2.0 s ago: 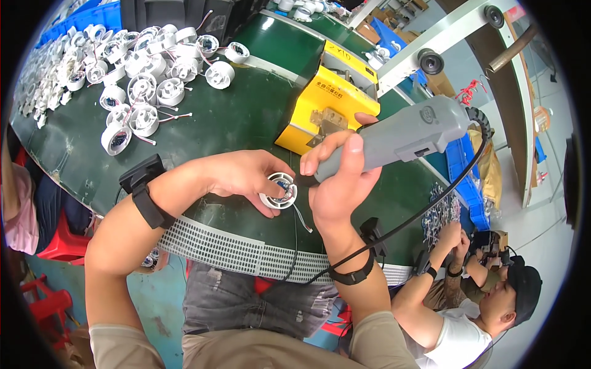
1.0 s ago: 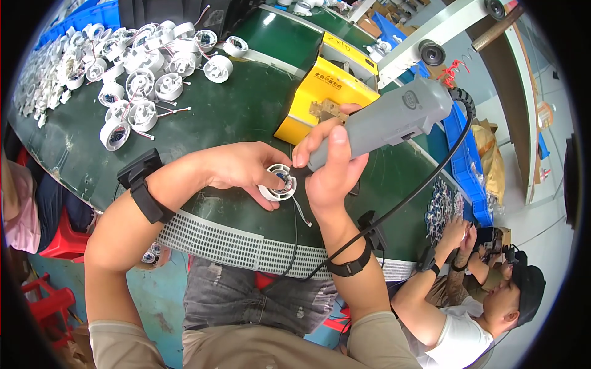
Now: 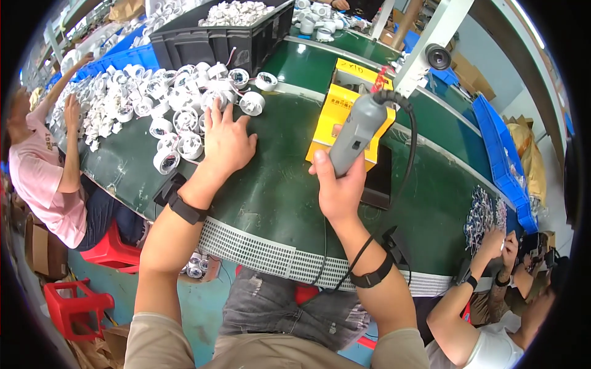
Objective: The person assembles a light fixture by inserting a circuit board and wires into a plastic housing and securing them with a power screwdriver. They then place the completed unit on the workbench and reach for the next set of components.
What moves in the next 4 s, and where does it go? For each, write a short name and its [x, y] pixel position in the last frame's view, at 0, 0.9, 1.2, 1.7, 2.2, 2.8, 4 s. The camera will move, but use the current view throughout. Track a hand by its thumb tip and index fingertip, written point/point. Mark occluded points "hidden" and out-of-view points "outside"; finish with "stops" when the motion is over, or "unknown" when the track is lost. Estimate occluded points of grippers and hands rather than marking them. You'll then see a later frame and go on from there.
gray electric screwdriver: [356, 135] [321, 135] [327, 144] [337, 124] [305, 116] [306, 122] [307, 126]
left hand: [251, 136]/[245, 116] [267, 143]/[266, 124] [261, 141]/[259, 126] [276, 130]/[270, 119] [250, 134]/[251, 118] [224, 120]/[224, 106] [229, 130]/[231, 114]
right hand: [319, 153]/[337, 131] [292, 164]/[310, 140] [289, 176]/[313, 133] [298, 159]/[321, 122] [275, 163]/[305, 129] [275, 161]/[297, 134] [273, 162]/[284, 152]

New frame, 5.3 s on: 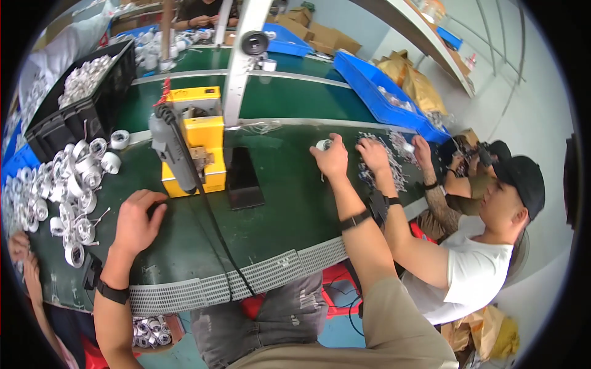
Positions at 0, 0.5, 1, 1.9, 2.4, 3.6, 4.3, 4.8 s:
gray electric screwdriver: [174, 152] [174, 152] [225, 121] [231, 100] [236, 140] [209, 142] [203, 142] [203, 142]
round white wired housing: [325, 148] [200, 239] [193, 227] [195, 225] [193, 227] [189, 225] [106, 180] [106, 180]
round white wired housing: hidden hidden hidden hidden hidden [280, 160] [312, 154] [212, 216]
left hand: [164, 211]/[164, 201] [210, 244]/[216, 226] [197, 224]/[204, 215] [195, 228]/[204, 209] [196, 229]/[208, 214] [192, 226]/[201, 215] [161, 204]/[164, 195] [214, 236]/[209, 206]
right hand: [310, 151]/[331, 139] [207, 265]/[200, 225] [194, 140]/[215, 106] [207, 114]/[217, 94] [203, 159]/[207, 128] [171, 175]/[181, 149] [305, 162]/[315, 152] [219, 234]/[221, 218]

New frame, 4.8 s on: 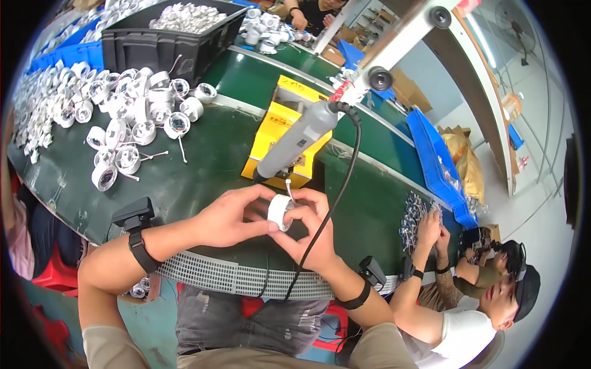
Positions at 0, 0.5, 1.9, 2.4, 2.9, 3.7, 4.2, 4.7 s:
gray electric screwdriver: [295, 141] [295, 141] [295, 141] [295, 141] [295, 141] [370, 127] [367, 120] [356, 153]
round white wired housing: [281, 212] [283, 222] [271, 211] [281, 218] [285, 222] [257, 209] [257, 208] [255, 205]
left hand: [274, 231]/[280, 202] [270, 237]/[273, 224] [269, 201]/[287, 186] [277, 219]/[294, 195] [286, 225]/[298, 193] [257, 206]/[265, 201] [257, 202]/[265, 201] [255, 199]/[264, 198]
right hand: [275, 230]/[287, 217] [293, 219]/[285, 212] [302, 223]/[306, 212] [288, 228]/[292, 214] [281, 228]/[293, 209] [337, 125]/[355, 105] [335, 117]/[345, 106] [323, 150]/[330, 131]

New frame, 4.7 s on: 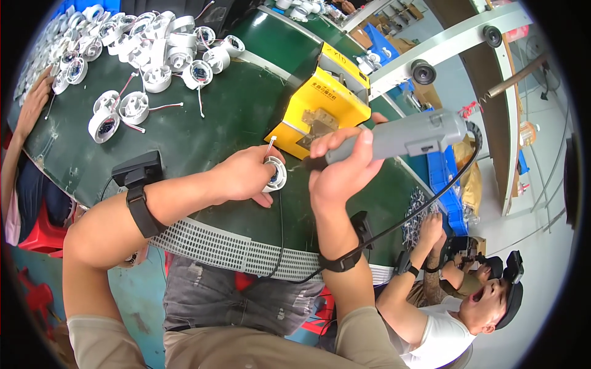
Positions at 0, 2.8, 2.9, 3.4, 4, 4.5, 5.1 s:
gray electric screwdriver: [395, 139] [406, 105] [408, 108] [407, 105] [379, 136] [372, 134] [370, 139]
right hand: [367, 129]/[373, 110] [380, 96]/[379, 85] [384, 97]/[384, 85] [378, 95]/[377, 84] [348, 131]/[343, 106] [338, 132]/[336, 110] [337, 139]/[331, 113]

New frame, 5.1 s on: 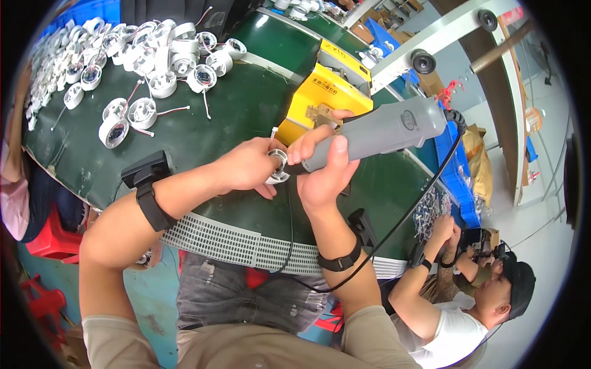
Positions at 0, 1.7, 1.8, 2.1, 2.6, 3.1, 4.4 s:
gray electric screwdriver: [374, 134] [310, 107] [309, 110] [306, 112] [357, 108] stops
round white wired housing: [276, 166] hidden hidden hidden hidden hidden [226, 78]
round white wired housing: hidden hidden hidden [411, 182] [393, 177] [329, 184] [288, 175]
left hand: [279, 157]/[286, 159] [201, 96]/[204, 93] [193, 95]/[196, 92] [173, 82]/[178, 75] [238, 112]/[242, 111] [280, 188]/[281, 184] [280, 143]/[299, 166]
right hand: [342, 135]/[336, 111] [266, 137]/[302, 107] [259, 136]/[297, 104] [253, 140]/[290, 98] [384, 170]/[400, 169] [295, 194]/[314, 168] [310, 187]/[313, 188]

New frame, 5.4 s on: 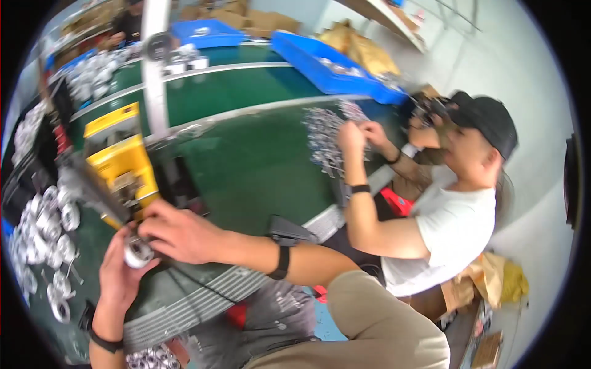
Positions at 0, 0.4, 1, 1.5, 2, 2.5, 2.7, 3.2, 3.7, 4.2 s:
gray electric screwdriver: [92, 189] [92, 189] [92, 189] [92, 189] [92, 189] [121, 137] [120, 122] [116, 126] [115, 125] [113, 186]
round white wired housing: [138, 252] [132, 244] [125, 244] [141, 256] [150, 246] stops
left hand: [119, 237]/[135, 224] [108, 247]/[117, 228] [113, 264]/[115, 239] [136, 259]/[140, 228] [153, 245]/[149, 217] [145, 237]/[152, 223] stops
right hand: [156, 242]/[151, 232] [149, 237]/[145, 224] [156, 245]/[148, 237] [159, 255]/[155, 243] [159, 238]/[154, 229] [126, 149]/[129, 115] [129, 131]/[132, 101] [127, 132]/[128, 111] [124, 138]/[123, 120] [126, 195]/[122, 163]

